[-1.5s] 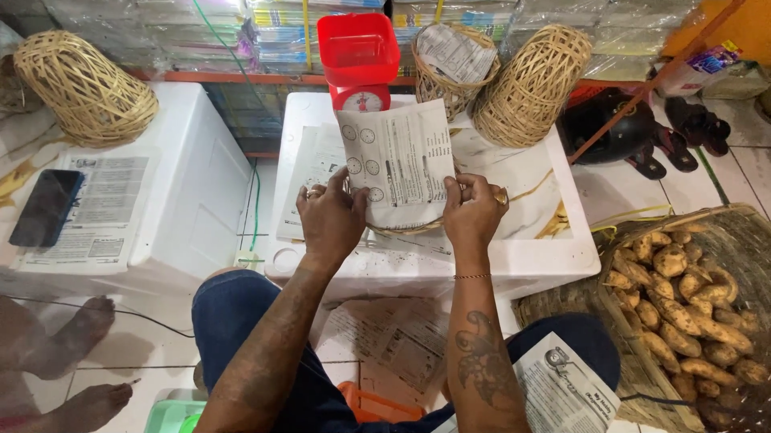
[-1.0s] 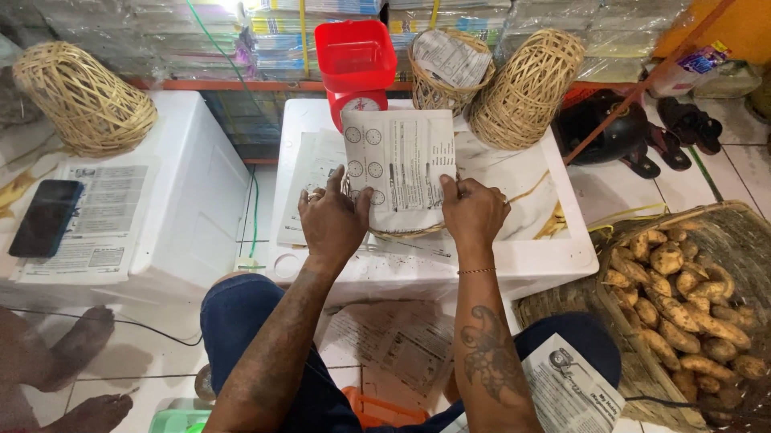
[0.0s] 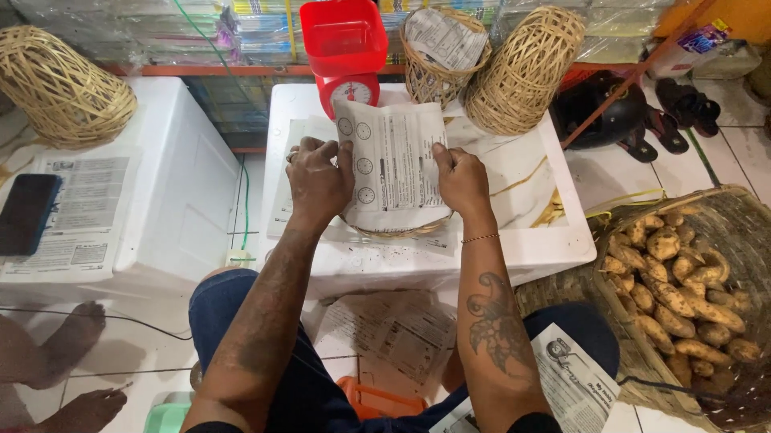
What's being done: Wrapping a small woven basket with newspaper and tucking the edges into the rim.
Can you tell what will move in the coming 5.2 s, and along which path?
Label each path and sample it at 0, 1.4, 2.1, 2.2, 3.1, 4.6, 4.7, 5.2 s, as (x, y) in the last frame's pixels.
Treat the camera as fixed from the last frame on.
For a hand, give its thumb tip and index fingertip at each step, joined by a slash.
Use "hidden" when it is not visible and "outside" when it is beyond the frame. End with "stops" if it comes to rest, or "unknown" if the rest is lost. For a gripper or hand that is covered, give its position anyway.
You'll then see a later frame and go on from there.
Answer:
printed paper sheet with clock drawings: (393, 164) (396, 191) (404, 183) (405, 181) (396, 166) (394, 173) stops
small woven bamboo basket: (396, 196) (396, 211) (401, 212) (402, 211) (396, 194) (393, 184) stops
left hand: (345, 145)/(341, 162) (352, 163)/(353, 164) (352, 163)/(360, 145) (353, 162)/(361, 146) (363, 149)/(353, 123) (358, 139)/(357, 130) (357, 138)/(352, 127) (356, 145)/(351, 137)
right hand: (437, 147)/(442, 177) (352, 127)/(344, 103) (453, 166)/(472, 150) (453, 168)/(466, 158) (442, 150)/(444, 130) (448, 134)/(452, 130) (447, 131)/(452, 128) (438, 151)/(451, 139)

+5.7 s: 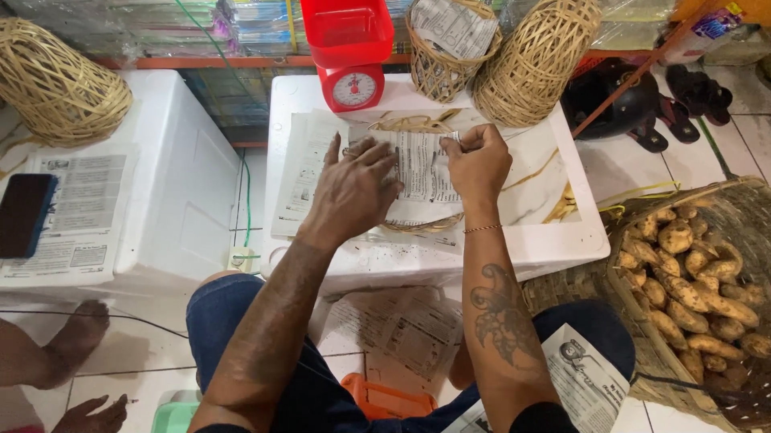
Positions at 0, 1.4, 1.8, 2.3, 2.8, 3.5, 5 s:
printed paper sheet with clock drawings: (417, 172) (409, 170) (406, 170) (397, 182) (391, 181) (398, 165) (405, 166)
left hand: (398, 181)/(398, 162) (391, 189)/(376, 145) (390, 181)/(372, 154) (390, 181)/(339, 120) (388, 182)/(324, 123) (370, 163)/(332, 123) (356, 138)/(363, 136)
right hand: (446, 145)/(463, 143) (440, 153)/(448, 138) (438, 154)/(447, 139) (382, 141)/(380, 133) (355, 136)/(381, 123) (373, 105)/(370, 102) (361, 127)/(350, 104)

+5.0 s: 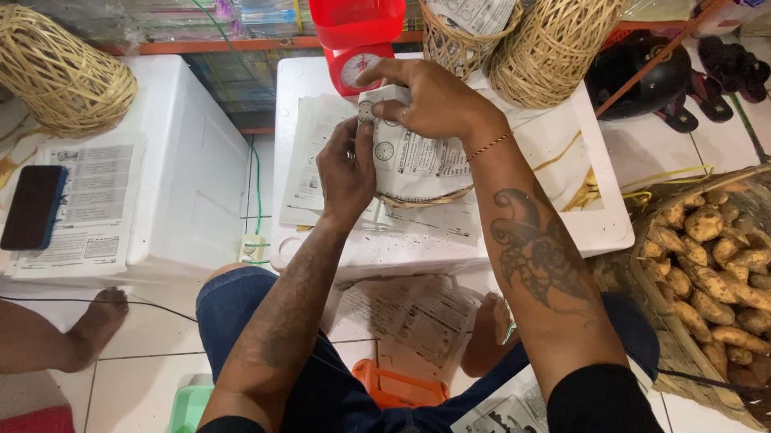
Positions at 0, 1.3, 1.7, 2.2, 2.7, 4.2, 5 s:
printed paper sheet with clock drawings: (418, 154) (420, 155) (420, 156) (421, 135) (427, 139) (417, 140) (416, 138)
left hand: (366, 124)/(373, 121) (364, 124)/(369, 128) (365, 119)/(365, 121) (357, 118)/(359, 118) (376, 108)/(355, 81) (472, 83)/(488, 81) (473, 89)/(464, 99)
right hand: (371, 112)/(358, 87) (370, 114)/(369, 104) (369, 103)/(375, 104) (471, 116)/(488, 76) (478, 107)/(478, 116) (471, 105)/(480, 92) (468, 108)/(463, 108)

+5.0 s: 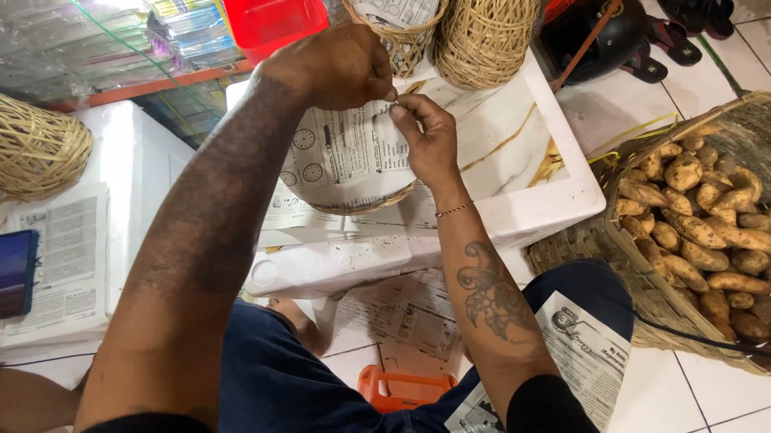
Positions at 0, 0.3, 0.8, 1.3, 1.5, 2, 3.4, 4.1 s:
printed paper sheet with clock drawings: (347, 148) (350, 153) (347, 145) (360, 154) (361, 156) (361, 158) (345, 155) (354, 151)
left hand: (388, 91)/(382, 102) (404, 81)/(370, 80) (287, 121)/(288, 116) (314, 131)/(306, 140) (319, 131)/(305, 141) (315, 142)/(300, 129) (316, 167)/(325, 147) (307, 172)/(314, 148)
right hand: (395, 109)/(392, 109) (400, 102)/(398, 112) (393, 98)/(396, 115) (398, 111)/(409, 121) (401, 115)/(413, 123) (397, 120)/(420, 116) (342, 163)/(365, 115) (395, 146)/(400, 133)

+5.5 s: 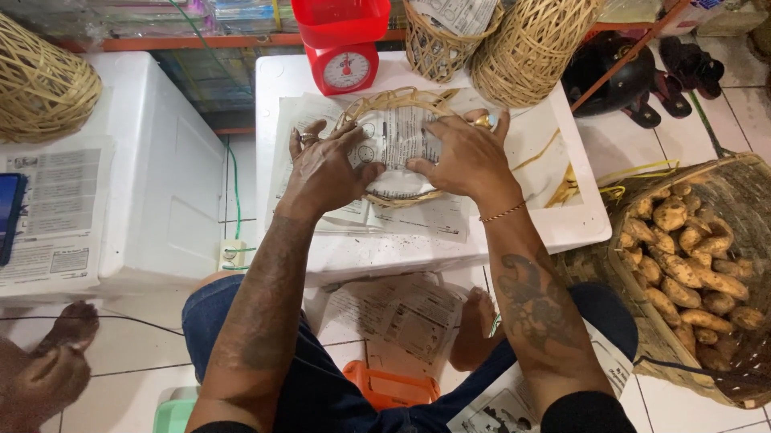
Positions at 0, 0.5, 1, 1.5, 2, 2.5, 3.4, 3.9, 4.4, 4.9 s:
printed paper sheet with clock drawings: (396, 147) (393, 148) (395, 150) (400, 153) (409, 154) (409, 150) (553, 94) (558, 91) stops
small woven bamboo basket: (398, 147) (395, 146) (395, 149) (400, 150) (409, 151) (406, 147) (552, 97) (557, 96) stops
left hand: (374, 169)/(360, 129) (365, 166)/(361, 132) (364, 178)/(358, 138) (366, 170)/(366, 136) (377, 171)/(355, 116) (387, 152)/(374, 153) (534, 94)/(500, 88) (545, 90)/(493, 86) (535, 98)/(478, 95) (443, 237)/(440, 183)
right hand: (412, 160)/(425, 127) (408, 160)/(421, 127) (420, 176)/(432, 131) (420, 157)/(438, 123) (481, 134)/(479, 119) (470, 162)/(452, 138) (631, 99)/(609, 71) (643, 103)/(621, 83) (667, 101)/(637, 91) (688, 116)/(690, 117)

